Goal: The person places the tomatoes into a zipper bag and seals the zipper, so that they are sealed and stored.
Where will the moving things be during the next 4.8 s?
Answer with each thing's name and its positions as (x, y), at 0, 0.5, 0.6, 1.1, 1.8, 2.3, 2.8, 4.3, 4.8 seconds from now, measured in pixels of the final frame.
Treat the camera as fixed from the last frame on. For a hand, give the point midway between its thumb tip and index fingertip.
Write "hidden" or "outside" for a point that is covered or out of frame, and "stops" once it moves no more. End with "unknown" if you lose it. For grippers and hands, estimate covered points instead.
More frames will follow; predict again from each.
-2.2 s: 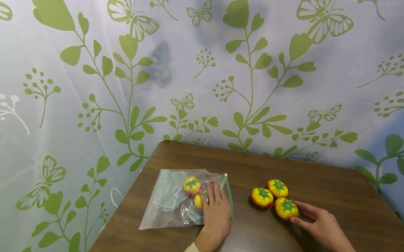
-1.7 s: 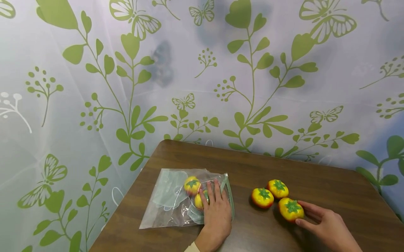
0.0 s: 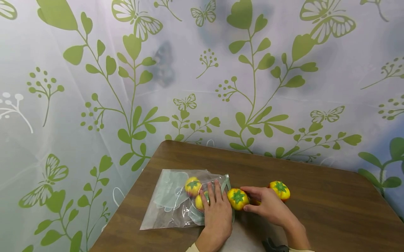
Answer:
yellow-red tomato: (237, 199) (233, 203) (231, 203) (223, 202) (207, 197) stops
right hand: (244, 200) (237, 203) (235, 204) (228, 202) (222, 204) (232, 201) (257, 197) (292, 196) (287, 192)

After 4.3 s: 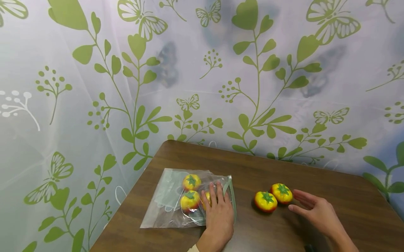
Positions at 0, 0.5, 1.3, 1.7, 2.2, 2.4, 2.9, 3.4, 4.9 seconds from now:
yellow-red tomato: (282, 193) (281, 193) (292, 197) (292, 202) (277, 201) (268, 199) (248, 199) (239, 198) (211, 199)
right hand: (295, 198) (289, 194) (300, 198) (300, 202) (283, 202) (274, 200) (254, 200) (244, 200) (226, 202)

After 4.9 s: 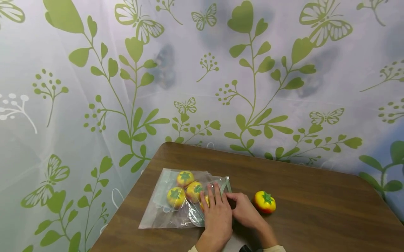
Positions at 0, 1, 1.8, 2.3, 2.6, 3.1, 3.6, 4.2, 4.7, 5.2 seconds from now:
yellow-red tomato: (264, 202) (264, 202) (264, 202) (262, 201) (262, 201) (263, 202) (251, 201) (239, 200) (233, 198) (215, 194)
right hand: (224, 204) (269, 197) (281, 206) (272, 205) (270, 203) (270, 204) (259, 203) (245, 202) (236, 200) (228, 201)

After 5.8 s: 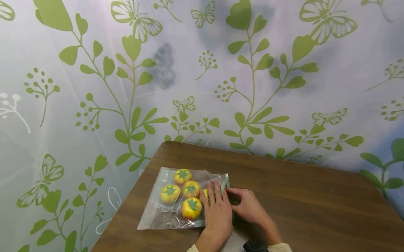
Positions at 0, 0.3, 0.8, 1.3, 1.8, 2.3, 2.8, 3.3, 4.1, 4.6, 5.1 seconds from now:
clear zipper bag: (186, 199) (185, 200) (190, 202) (190, 202) (190, 203) (196, 208) (220, 209) (231, 210) stops
yellow-red tomato: (183, 176) (183, 176) (183, 176) (183, 176) (183, 176) (177, 181) (191, 198) (202, 209) (201, 212) (201, 212) (200, 208)
yellow-red tomato: (170, 194) (170, 194) (170, 194) hidden hidden hidden (193, 223) (214, 232) stops
yellow-red tomato: (191, 190) (191, 190) (191, 190) (191, 190) (191, 190) (196, 195) (208, 202) (222, 207) stops
yellow-red tomato: (192, 208) (192, 208) (192, 208) (192, 208) (192, 208) (193, 216) (222, 223) (237, 230) (233, 228) (233, 226) (236, 225)
yellow-red tomato: (206, 195) (206, 195) (206, 195) (206, 195) (206, 195) (212, 201) (229, 198) (243, 204) (242, 206) (240, 203) (239, 201)
left hand: (230, 205) (239, 200) (227, 177) (225, 167) (224, 172) (220, 175) (225, 162) (226, 158) (229, 160) (222, 157) (219, 157)
right hand: (227, 198) (240, 199) (251, 218) unknown

